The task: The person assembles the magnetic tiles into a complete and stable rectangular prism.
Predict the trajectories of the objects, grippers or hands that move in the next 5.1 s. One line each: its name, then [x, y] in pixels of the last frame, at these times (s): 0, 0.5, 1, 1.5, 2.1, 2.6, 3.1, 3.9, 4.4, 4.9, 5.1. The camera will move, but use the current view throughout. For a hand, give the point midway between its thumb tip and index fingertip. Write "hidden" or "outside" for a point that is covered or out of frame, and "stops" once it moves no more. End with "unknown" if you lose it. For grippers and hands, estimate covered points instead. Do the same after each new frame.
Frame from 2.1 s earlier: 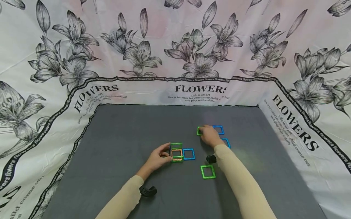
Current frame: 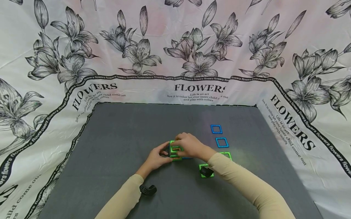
left hand: [174, 149] [174, 149] [174, 149] [174, 149] [174, 149] [173, 149] [170, 144] [176, 141] [178, 145] stops
right hand: [177, 149] [177, 151] [176, 150] [177, 150] [187, 144] [186, 145] [185, 147] [186, 145] [184, 143] stops

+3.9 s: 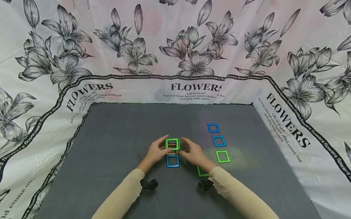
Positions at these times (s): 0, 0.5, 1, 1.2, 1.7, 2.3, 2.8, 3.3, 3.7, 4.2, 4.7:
left hand: [173, 141] [175, 144] [176, 146] [176, 147] [177, 147] [176, 147] [177, 147] [177, 147] [175, 143] [170, 145] [170, 144]

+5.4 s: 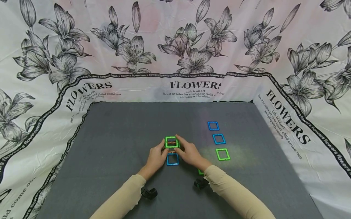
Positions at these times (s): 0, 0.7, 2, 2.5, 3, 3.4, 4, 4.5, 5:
blue square magnetic tile: [213, 126] [213, 126] [213, 126] [213, 126] [213, 126] [211, 123] [210, 124] [207, 126] [206, 127]
right hand: [178, 141] [183, 140] [183, 140] [184, 139] [201, 125] [213, 121] [212, 124] [210, 125] [208, 125]

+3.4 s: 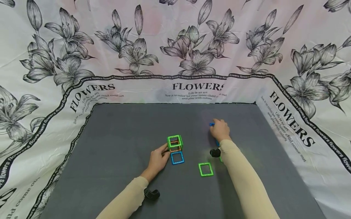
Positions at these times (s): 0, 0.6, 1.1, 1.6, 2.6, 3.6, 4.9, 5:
blue square magnetic tile: [213, 125] [212, 126] [210, 127] [208, 128] [199, 135] [187, 151] [184, 153] [184, 153]
right hand: [215, 122] [214, 125] [212, 126] [210, 126] [201, 130] [190, 144] [187, 146] [187, 147]

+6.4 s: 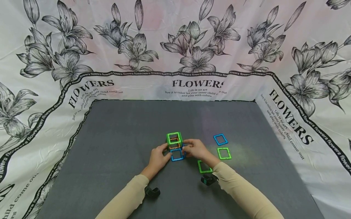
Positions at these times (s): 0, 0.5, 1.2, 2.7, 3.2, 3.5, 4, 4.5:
blue square magnetic tile: [183, 150] [184, 151] [184, 151] [184, 138] [183, 137] [183, 137] [182, 137] hidden
left hand: [173, 147] [168, 130] [181, 130] [171, 135] [169, 135] [168, 136] [171, 140] [171, 140]
right hand: [185, 145] [196, 150] [195, 158] [197, 138] [195, 137] [194, 137] [181, 137] [179, 137]

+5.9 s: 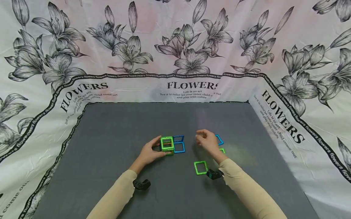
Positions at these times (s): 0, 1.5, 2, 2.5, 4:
blue square magnetic tile: [218, 140] [212, 139] [210, 136] [192, 144] [185, 143]
right hand: [198, 134] [214, 138] [210, 134] [195, 138] [187, 138]

